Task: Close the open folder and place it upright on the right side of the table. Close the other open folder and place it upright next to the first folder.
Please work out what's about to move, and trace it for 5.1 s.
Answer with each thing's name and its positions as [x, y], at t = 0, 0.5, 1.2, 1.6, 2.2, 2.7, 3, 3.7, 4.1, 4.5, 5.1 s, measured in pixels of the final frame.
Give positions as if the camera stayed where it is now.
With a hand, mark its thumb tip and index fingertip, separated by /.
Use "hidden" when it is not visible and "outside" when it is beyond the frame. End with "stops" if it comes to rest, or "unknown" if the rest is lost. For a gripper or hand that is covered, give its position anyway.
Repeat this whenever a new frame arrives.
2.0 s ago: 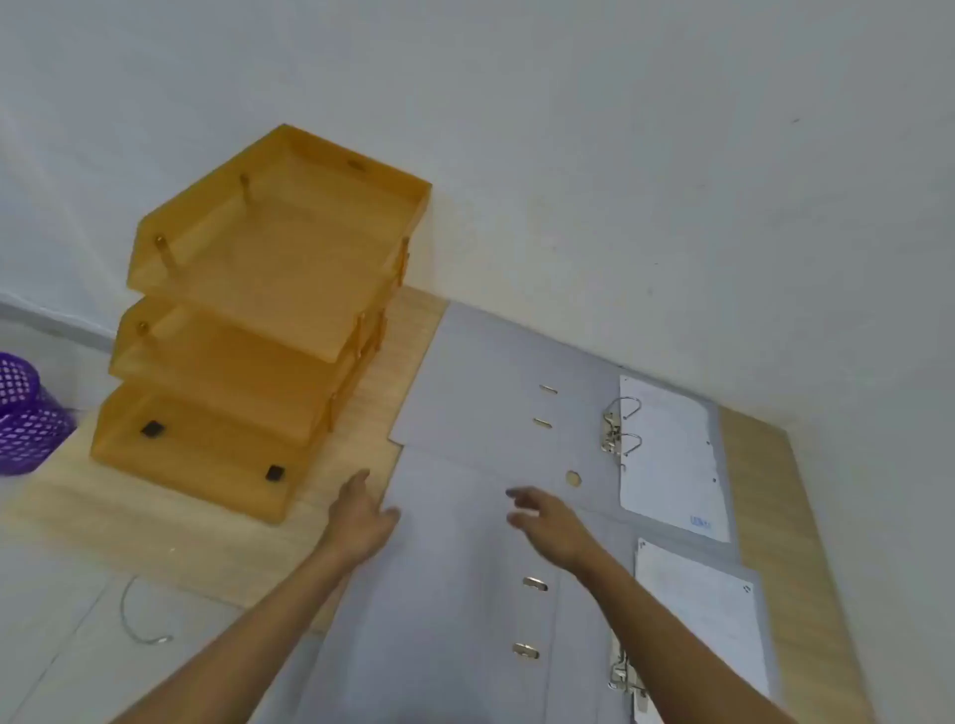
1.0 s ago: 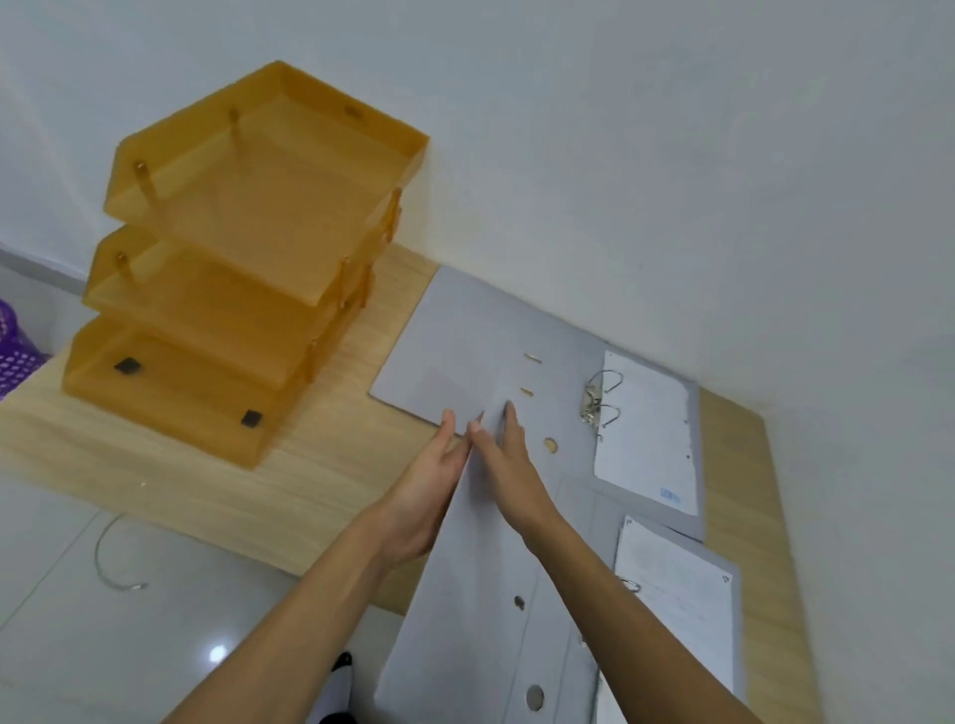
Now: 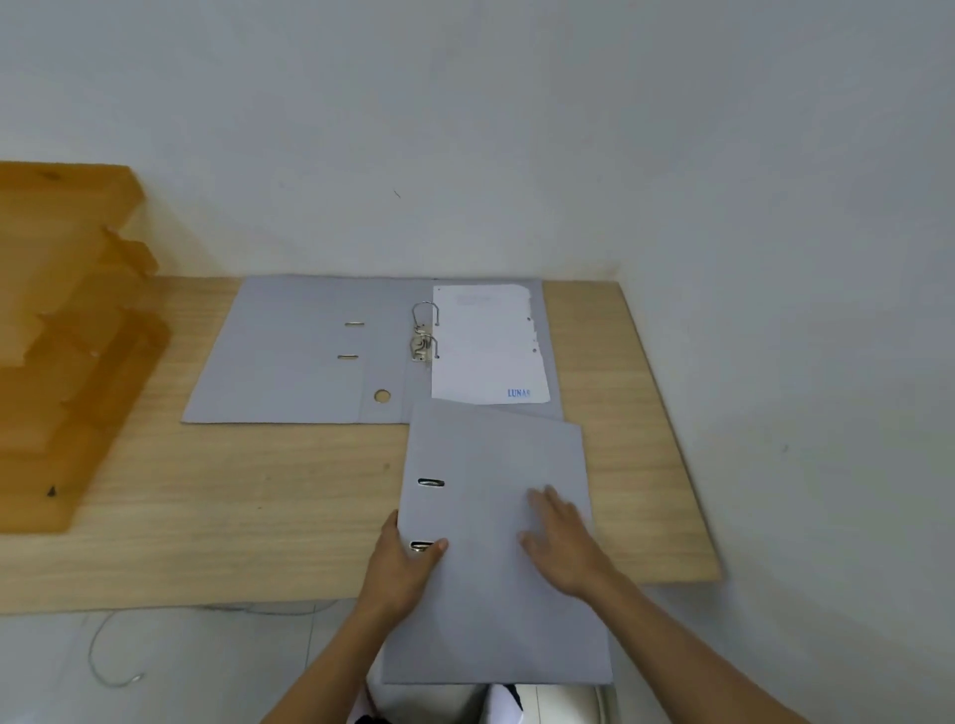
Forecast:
grey lever arch folder: [495, 545] [506, 540] [606, 369] [661, 340] [696, 288] [694, 261] [691, 259] [695, 257] [643, 254] stops
left hand: [445, 544]/[414, 512] [429, 471]/[461, 495] [624, 413]/[622, 351] [653, 428]/[631, 316] [688, 370]/[655, 290] [695, 327]/[662, 268] [690, 326]/[661, 273] [656, 320]/[655, 291] [554, 356]/[569, 345] [364, 397]/[376, 386] [184, 417]/[195, 403]
right hand: [519, 533]/[537, 485] [504, 500]/[539, 482] [623, 342]/[643, 307] [684, 385]/[690, 360] [706, 337]/[708, 326] [689, 352]/[703, 327] [687, 350]/[705, 322] [689, 349]/[706, 318] [632, 392]/[633, 374] [485, 395]/[486, 388] [292, 368]/[310, 346]

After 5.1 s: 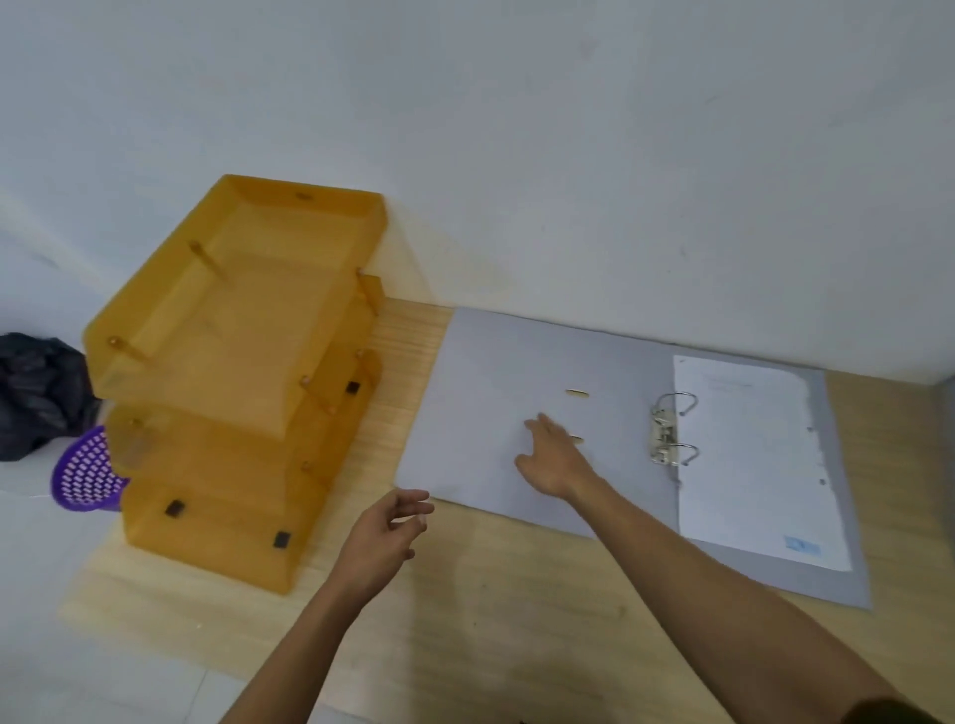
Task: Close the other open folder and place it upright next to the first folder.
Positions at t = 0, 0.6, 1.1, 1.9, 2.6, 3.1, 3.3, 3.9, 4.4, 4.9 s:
grey lever arch folder: [627, 445] [624, 511] [619, 498] [535, 506] [636, 522] [617, 537] [616, 535] [552, 509] [510, 386] [571, 388]
left hand: [417, 517]/[427, 496] [433, 484]/[398, 458] [422, 453]/[416, 450] [417, 349]/[464, 339] [592, 522]/[545, 448] [577, 578]/[517, 504] [571, 576]/[524, 512] [509, 458]/[551, 481] [548, 474]/[531, 400] [566, 526]/[550, 433]
right hand: [519, 456]/[531, 421] [507, 560]/[517, 510] [464, 475]/[483, 447] [454, 331]/[450, 344] [717, 489]/[750, 458] [629, 550]/[659, 495] [632, 551]/[675, 504] [551, 459]/[589, 444] [526, 382]/[542, 341] [538, 523]/[578, 425]

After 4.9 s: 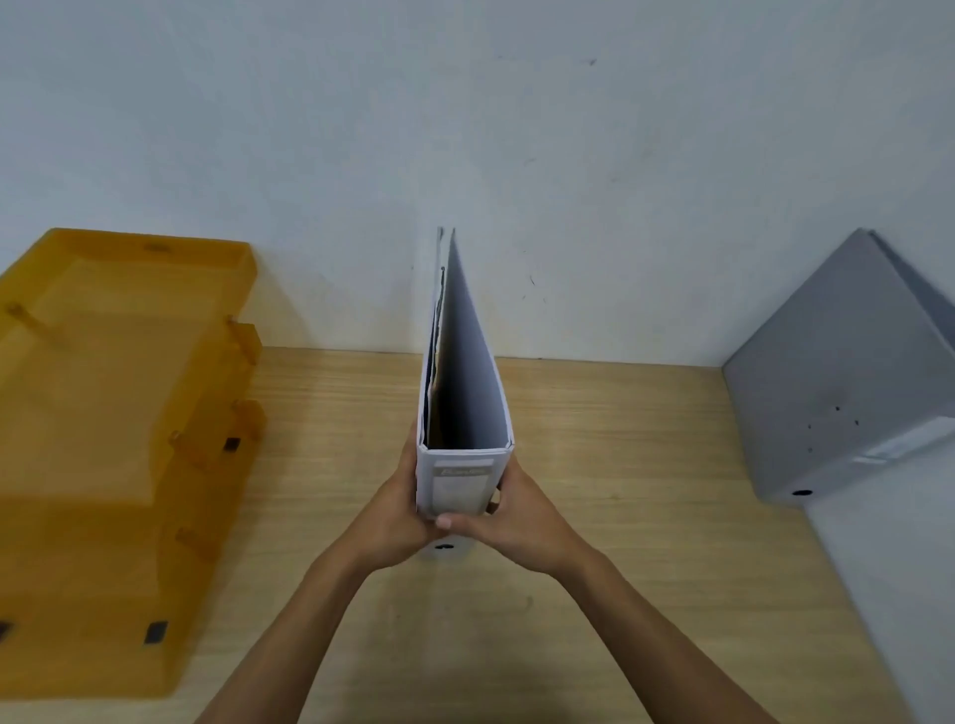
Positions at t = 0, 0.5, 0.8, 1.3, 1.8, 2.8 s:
grey lever arch folder: [460, 406] [627, 441] [752, 458] [840, 407] [840, 384] [837, 376]
left hand: [467, 524]/[445, 446] [632, 546]/[603, 473] [757, 555]/[718, 491] [839, 503]/[785, 417] [816, 473]/[780, 386] [808, 465]/[781, 399]
right hand: [441, 524]/[466, 431] [620, 539]/[625, 469] [759, 550]/[763, 477] [880, 482]/[884, 446] [880, 456]/[885, 448] [879, 446]/[889, 451]

